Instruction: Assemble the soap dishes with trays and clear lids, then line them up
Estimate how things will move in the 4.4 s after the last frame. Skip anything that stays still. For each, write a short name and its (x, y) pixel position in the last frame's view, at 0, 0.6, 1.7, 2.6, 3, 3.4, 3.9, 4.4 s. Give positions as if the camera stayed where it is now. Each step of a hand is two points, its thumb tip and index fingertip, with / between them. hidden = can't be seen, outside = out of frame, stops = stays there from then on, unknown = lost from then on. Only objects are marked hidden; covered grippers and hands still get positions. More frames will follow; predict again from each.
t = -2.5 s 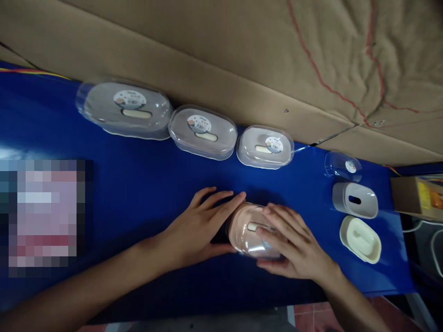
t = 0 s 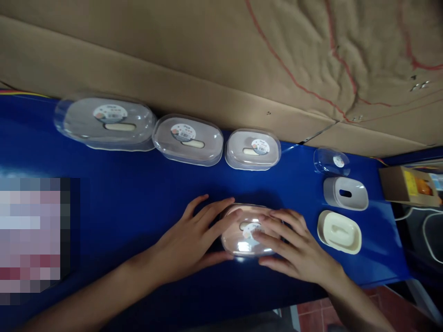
peach soap dish: (249, 231) (302, 158) stops
clear lid with sticker: (249, 231) (305, 155) stops
cream soap dish tray: (339, 231) (339, 231) (260, 202) (245, 228) hidden hidden hidden hidden
grey slotted soap dish: (346, 194) (346, 194) (345, 192) (287, 220) (249, 240) (250, 239) stops
left hand: (231, 250)/(241, 212) (227, 238)/(242, 217) (226, 237)/(242, 219) (232, 245)/(235, 216) (238, 251)/(242, 208) (235, 258)/(247, 221) (228, 254)/(244, 224) (229, 252)/(243, 227)
right hand: (265, 256)/(256, 234) (302, 197)/(300, 186) (330, 200)/(328, 185) (278, 240)/(285, 206) (247, 262)/(246, 227) (248, 267)/(245, 230) (256, 255)/(244, 233) (334, 180)/(356, 161)

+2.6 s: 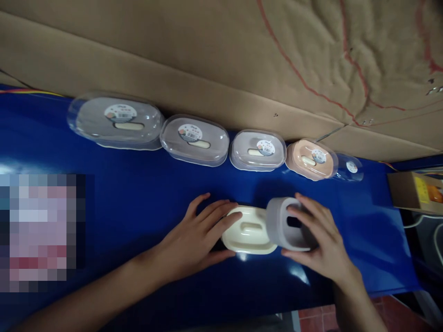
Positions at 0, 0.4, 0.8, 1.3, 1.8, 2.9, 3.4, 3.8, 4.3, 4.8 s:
grey slotted soap dish: (291, 223) (252, 242) (253, 241) (252, 239) (255, 240) (256, 237) (253, 239) (252, 238) (253, 239) (250, 235)
clear lid with sticker: (349, 168) (349, 168) (349, 168) (349, 168) (349, 168) (347, 187) (278, 230) (272, 245) (255, 238) (252, 234)
left hand: (236, 247)/(238, 217) (241, 253)/(246, 210) (238, 259)/(250, 223) (231, 255)/(247, 226) (232, 253)/(246, 228) (232, 253)/(247, 226) (233, 252)/(248, 221) (235, 252)/(242, 216) (230, 247)/(243, 212) (227, 243)/(243, 215)
right hand: (282, 244)/(290, 209) (250, 264)/(250, 229) (251, 269)/(249, 232) (259, 257)/(248, 235) (340, 184)/(365, 164) (334, 193)/(355, 176) (276, 256)/(282, 211) (271, 269)/(269, 224) (256, 265)/(253, 230) (253, 259)/(250, 229)

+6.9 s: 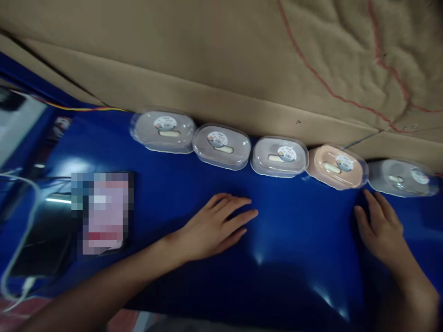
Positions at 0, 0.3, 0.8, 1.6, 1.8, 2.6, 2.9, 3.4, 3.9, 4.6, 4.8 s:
clear lid with sticker: (163, 128) (163, 128) (174, 129) (225, 228) (261, 239) (281, 248) (272, 275) (155, 152) (163, 165) (144, 188) (144, 188)
grey slotted soap dish: (166, 134) (166, 134) (176, 138) (228, 229) (259, 239) (258, 252) (258, 252) (254, 253) (255, 254) (254, 259) (254, 262)
left hand: (243, 225)/(255, 213) (211, 180)/(216, 160) (163, 152)/(166, 126) (227, 237)/(223, 212) (254, 245)/(261, 211) (248, 260)/(253, 184) (246, 247)/(254, 198) (162, 156)/(133, 126) (193, 171)/(186, 144) (244, 263)/(259, 211) (243, 256)/(257, 210)
right hand: (356, 207)/(364, 190) (330, 220)/(335, 198) (318, 224)/(321, 200) (276, 243)/(276, 219) (259, 240)/(261, 211) (273, 231)/(285, 202) (262, 245)/(273, 217) (251, 257)/(247, 239) (251, 256)/(244, 237) (252, 247)/(251, 223) (252, 245)/(253, 219)

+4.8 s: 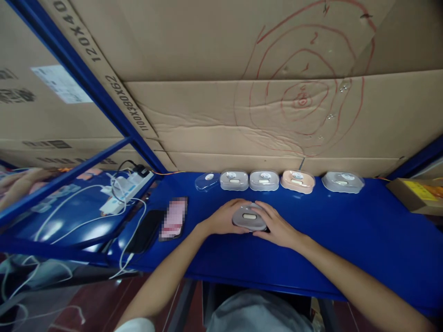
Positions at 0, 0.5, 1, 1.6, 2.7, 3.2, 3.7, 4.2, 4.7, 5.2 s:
grey slotted soap dish: (249, 218) (233, 197) (213, 193) (208, 195) (208, 195) (203, 196) (205, 197) (206, 194) (210, 193) (210, 193)
cream soap dish tray: hidden (244, 220) (244, 220) (245, 220) (201, 223) stops
clear lid with sticker: (234, 178) (234, 178) (234, 178) (234, 178) (234, 178) (234, 178) (234, 178) (234, 178) (234, 178) (243, 177)
grey slotted soap dish: (234, 182) (234, 182) (234, 182) (234, 182) (234, 182) (234, 182) (234, 182) (234, 182) (234, 182) (243, 181)
left hand: (248, 233)/(252, 204) (232, 207)/(231, 187) (212, 200)/(208, 186) (243, 229)/(247, 202) (228, 186)/(216, 178) (224, 184)/(214, 178) (221, 192)/(217, 182) (220, 193)/(219, 182) (227, 194)/(225, 179) (237, 187)/(238, 174)

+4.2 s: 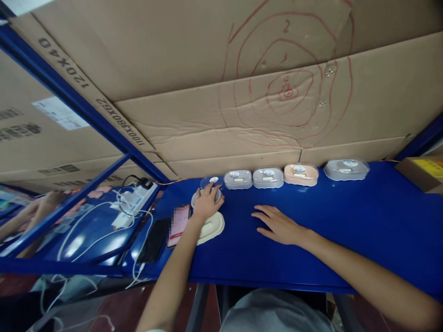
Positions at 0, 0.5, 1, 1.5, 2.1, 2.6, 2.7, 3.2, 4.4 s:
clear lid with sticker: (238, 177) (238, 177) (243, 177) (256, 203) (256, 205) (261, 191) (258, 187) (241, 182) (241, 181)
grey slotted soap dish: (238, 181) (238, 181) (243, 181) (256, 209) (254, 217) (245, 220) (247, 224) (257, 232) (256, 216)
left hand: (222, 196)/(220, 185) (228, 196)/(225, 181) (238, 188)/(238, 175) (253, 219)/(254, 201) (249, 235)/(249, 190) (240, 240)/(246, 197) (240, 244)/(252, 208) (249, 256)/(263, 218) (253, 235)/(256, 201)
right hand: (258, 229)/(251, 216) (259, 230)/(252, 218) (259, 229)/(251, 216) (260, 218)/(257, 199) (261, 218)/(260, 199) (267, 204)/(269, 186) (264, 200)/(265, 183) (246, 193)/(243, 180) (269, 200)/(265, 182)

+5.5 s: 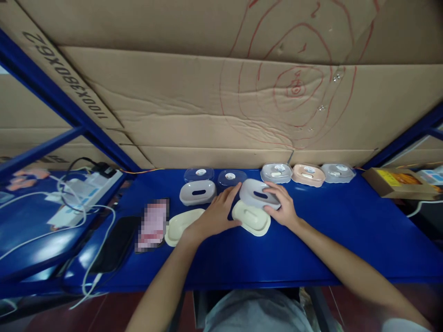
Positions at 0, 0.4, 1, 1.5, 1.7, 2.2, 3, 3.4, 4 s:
cream soap dish tray: (183, 227) (183, 227) (187, 225) (195, 218) stops
grey slotted soap dish: (260, 195) (254, 194) (245, 195) (233, 193) stops
cream soap dish tray: (251, 219) (249, 227) (238, 229) (238, 221) (239, 222) (237, 220) (233, 218) stops
clear lid with sticker: (276, 171) (276, 171) (276, 171) (276, 171) (282, 170) (275, 178) (279, 174) (257, 195) (273, 179)
grey soap dish with cream tray: (276, 174) (276, 174) (276, 174) (276, 174) (281, 174) (275, 182) (277, 178) (255, 200) (279, 230)
left hand: (240, 222)/(241, 184) (243, 243)/(247, 235) (226, 239)/(218, 218) (229, 233)/(228, 212) (236, 237)/(240, 224) (238, 231)/(241, 221) (259, 218)/(256, 195) (254, 212)/(241, 185) (274, 255)/(269, 209)
right hand: (260, 205)/(261, 191) (256, 205)/(259, 185) (258, 205)/(255, 194) (253, 215)/(248, 201) (267, 192)/(265, 179) (272, 185)/(277, 176) (282, 178)/(281, 171) (265, 215)/(262, 193) (273, 188)/(274, 176)

